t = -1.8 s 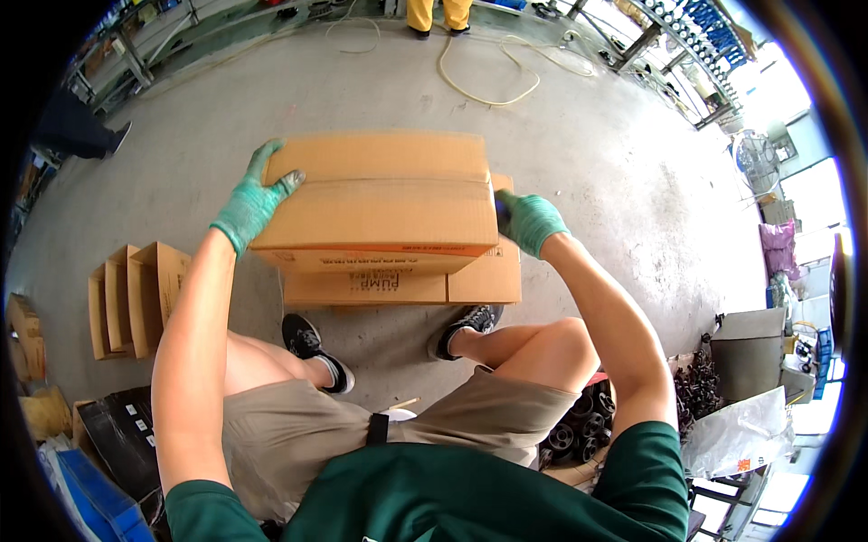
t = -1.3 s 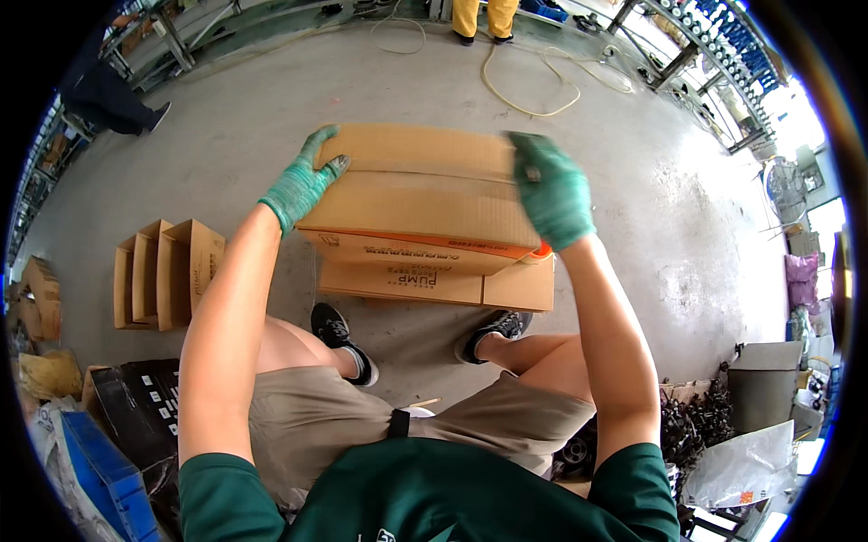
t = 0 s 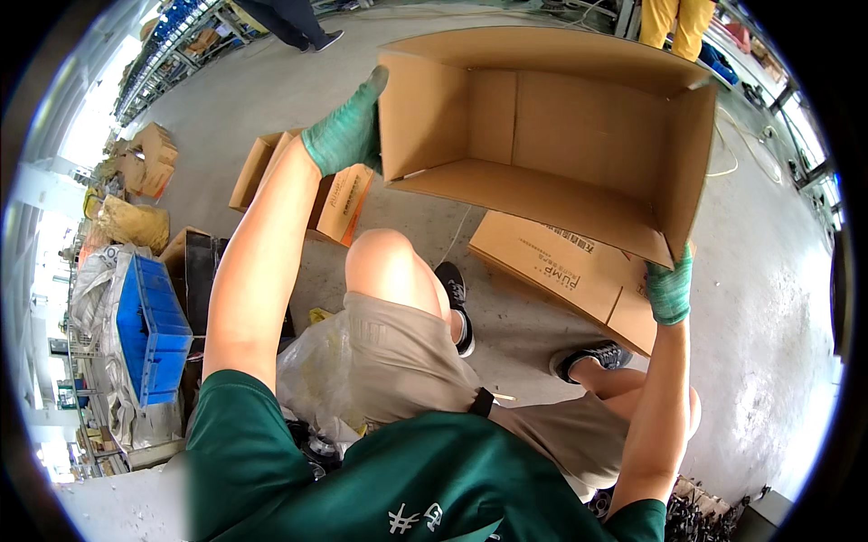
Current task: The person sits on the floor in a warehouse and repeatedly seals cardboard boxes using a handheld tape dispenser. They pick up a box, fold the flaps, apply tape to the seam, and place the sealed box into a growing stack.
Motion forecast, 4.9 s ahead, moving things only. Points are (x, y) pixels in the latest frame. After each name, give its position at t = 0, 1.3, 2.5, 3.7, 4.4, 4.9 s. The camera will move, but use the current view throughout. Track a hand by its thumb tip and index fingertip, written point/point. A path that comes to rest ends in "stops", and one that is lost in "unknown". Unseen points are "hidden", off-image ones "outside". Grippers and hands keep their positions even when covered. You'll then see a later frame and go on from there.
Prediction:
blue and orange tape dispenser: (665, 282) (665, 282) (655, 259) (665, 265) (660, 260) (681, 273)
brown cardboard pump box: (542, 142) (330, 186) (330, 188) (377, 180) stops
brown cardboard pump box: (570, 271) (570, 271) (570, 271) (570, 271) (585, 239) (585, 180)
left hand: (387, 76)/(418, 99) (368, 246)/(358, 230) (349, 189)/(350, 176) (497, 184)/(495, 185) (492, 176)/(491, 178) (447, 130)/(452, 121)
right hand: (647, 240)/(663, 201) (617, 278)/(611, 264) (654, 272)/(652, 256) (643, 279)/(642, 282) (637, 285)/(646, 258) (648, 283)/(648, 277)

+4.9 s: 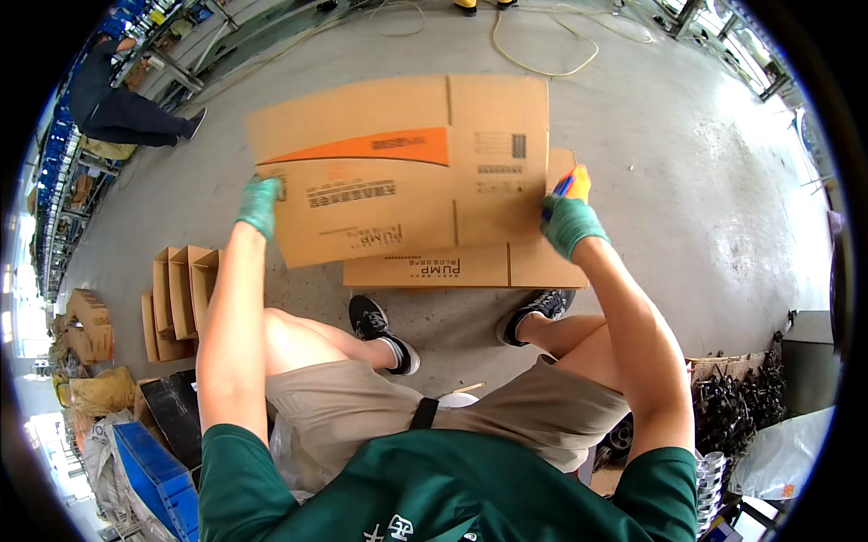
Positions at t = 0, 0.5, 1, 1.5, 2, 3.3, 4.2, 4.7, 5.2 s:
blue and orange tape dispenser: (570, 190) (534, 237) (534, 237) (534, 237) (534, 237) (571, 203) (446, 144) (456, 145) (445, 149)
brown cardboard pump box: (404, 165) (386, 170) (390, 157) (402, 162) (412, 164) (434, 184) (427, 192) (410, 196) (410, 196)
left hand: (281, 187)/(282, 176) (270, 209)/(268, 187) (277, 213)/(275, 193) (277, 194)/(291, 155) (315, 165)/(296, 144) (321, 173)/(318, 143) (318, 167)/(314, 136) (407, 135)/(435, 158) (267, 170)/(284, 171)
right hand: (543, 217)/(542, 210) (523, 129)/(508, 78) (538, 131)/(513, 109) (487, 166)/(462, 146) (519, 89)/(528, 71) (539, 233)/(541, 215) (500, 113)/(490, 119) (516, 114)/(520, 134) (497, 134)/(512, 136)

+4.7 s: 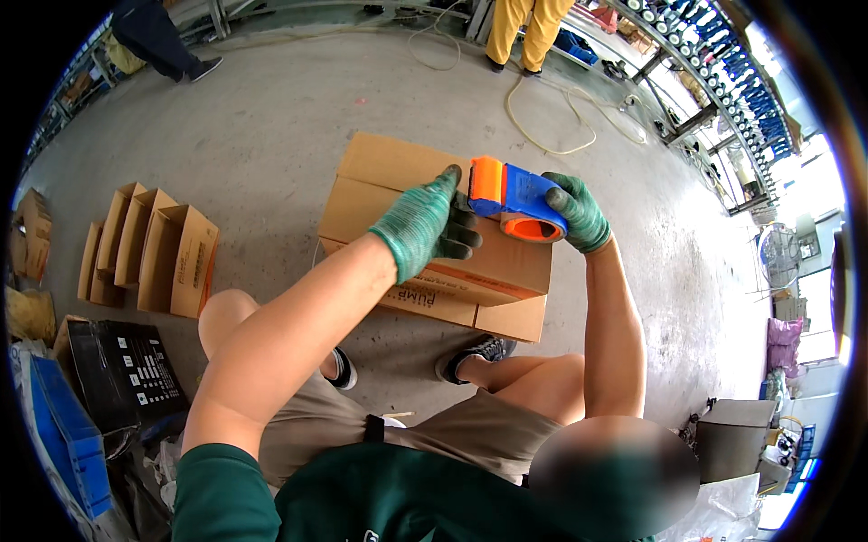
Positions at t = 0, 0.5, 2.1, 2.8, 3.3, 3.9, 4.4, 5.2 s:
blue and orange tape dispenser: (515, 201) (505, 200) (600, 254) (549, 256) hidden hidden (522, 258) (522, 258)
brown cardboard pump box: (434, 224) (434, 224) (463, 219) (461, 227) (452, 224) (456, 224) (417, 154) (215, 258)
left hand: (456, 171)/(469, 199) (304, 144)/(316, 153) (388, 179)/(381, 143) (392, 176)/(382, 138) (390, 179)/(379, 145) (367, 155)/(351, 149) (222, 115)/(284, 148) (199, 315)/(209, 313)
right hand: (550, 190)/(537, 204) (530, 200)/(532, 203) (603, 251)/(614, 251) (536, 270)/(547, 261) (565, 219)/(560, 206) (540, 250)/(552, 234) (533, 249)/(550, 200) (502, 224)/(494, 197)

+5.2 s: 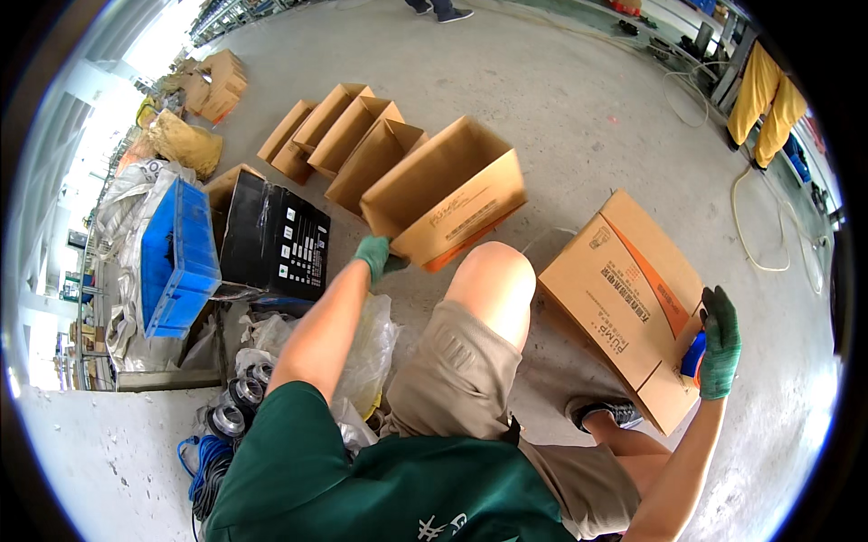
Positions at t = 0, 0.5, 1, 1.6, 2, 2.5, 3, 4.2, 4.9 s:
blue and orange tape dispenser: (694, 358) (694, 358) (694, 358) (706, 348) (707, 347) (721, 361) (698, 393) stops
brown cardboard pump box: (445, 194) (421, 203) (386, 183) (387, 175) stops
brown cardboard pump box: (632, 301) (632, 301) (632, 301) (632, 301) (636, 304) (653, 271) (651, 237) (679, 258) (658, 267)
left hand: (393, 233)/(402, 236) (419, 260)/(418, 237) (380, 234)/(374, 222) (530, 177)/(535, 171) (569, 224)/(566, 225) (571, 173)/(581, 163) (522, 151)/(535, 133) (649, 195)/(634, 187) (627, 180)/(628, 153)
right hand: (713, 318)/(717, 289) (673, 340)/(669, 326) (672, 347)/(668, 336) (688, 378)/(709, 352) (683, 369)/(686, 352) (695, 368)/(702, 355) (754, 324)/(783, 300) (760, 315)/(759, 292) (735, 309)/(739, 288)

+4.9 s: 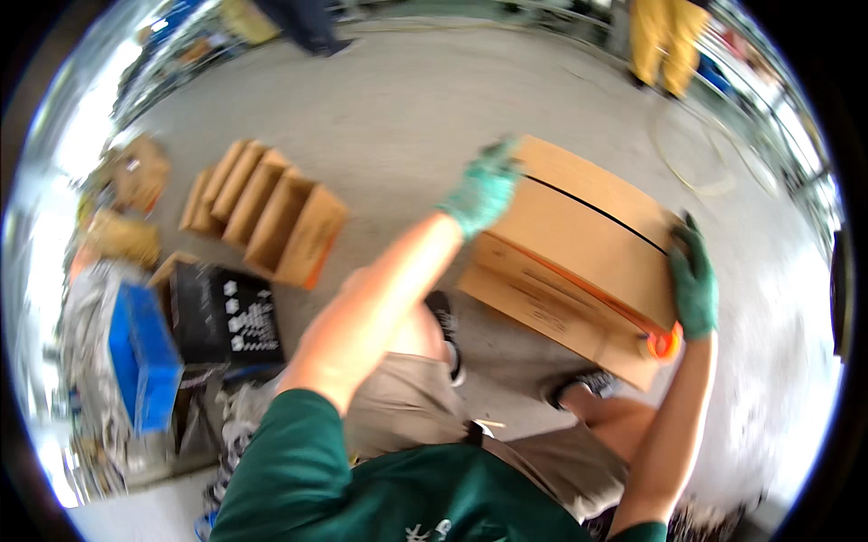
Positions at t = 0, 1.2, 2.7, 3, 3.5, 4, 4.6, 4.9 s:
blue and orange tape dispenser: (662, 343) (714, 245) (662, 239) (657, 236) (709, 263) (732, 321) (686, 294) (657, 319)
brown cardboard pump box: (583, 237) (606, 249) (596, 245) (579, 241) (603, 243) (614, 246) (609, 249) (601, 245)
left hand: (519, 164)/(518, 136) (515, 166)/(523, 145) (474, 140)/(479, 146) (484, 185)/(478, 183) (541, 163)/(551, 150) (550, 179)/(544, 152) (548, 181)/(546, 154) (539, 173)/(541, 150)
right hand: (677, 254)/(676, 231) (734, 225)/(720, 205) (668, 234)/(667, 238) (660, 231)/(660, 232) (721, 259)/(720, 248) (734, 321)/(741, 313) (651, 309)/(658, 299) (687, 284)/(690, 264)

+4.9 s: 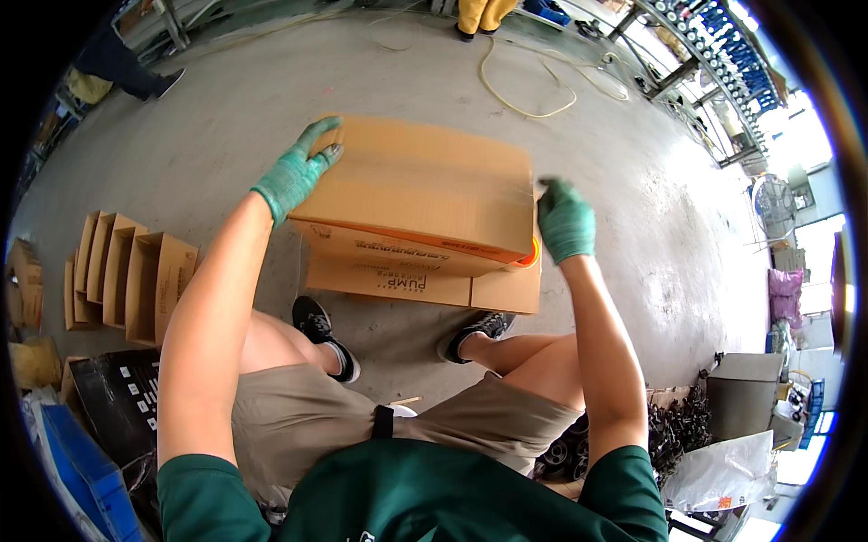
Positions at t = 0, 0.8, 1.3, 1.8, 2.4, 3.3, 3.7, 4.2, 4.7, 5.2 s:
blue and orange tape dispenser: (529, 253) (529, 253) (529, 253) (529, 253) (529, 253) (492, 223) (516, 225) (517, 222) (520, 221) (542, 212)
brown cardboard pump box: (418, 194) (428, 195) (349, 126) (200, 258) (200, 303) (164, 273) hidden hidden hidden hidden
brown cardboard pump box: (423, 282) (423, 282) (423, 282) (423, 282) (423, 282) (423, 282) (423, 282) (449, 234) (459, 233) (439, 185)
left hand: (340, 148)/(340, 126) (329, 134)/(318, 148) (196, 125)/(222, 120) (174, 325)/(182, 320) (242, 344)/(230, 325) (208, 242)/(210, 233) (324, 217)/(325, 209) (321, 206)/(325, 203) (318, 200)/(319, 203) (275, 163)/(277, 158)
right hand: (537, 197)/(534, 179) (515, 194)/(518, 188) (518, 204)/(531, 145) (500, 205)/(491, 165) (480, 245)/(467, 230) (499, 241)/(489, 223) (506, 258)/(501, 238) (500, 252)/(498, 232) (494, 228)/(501, 226) (512, 235)/(512, 225)

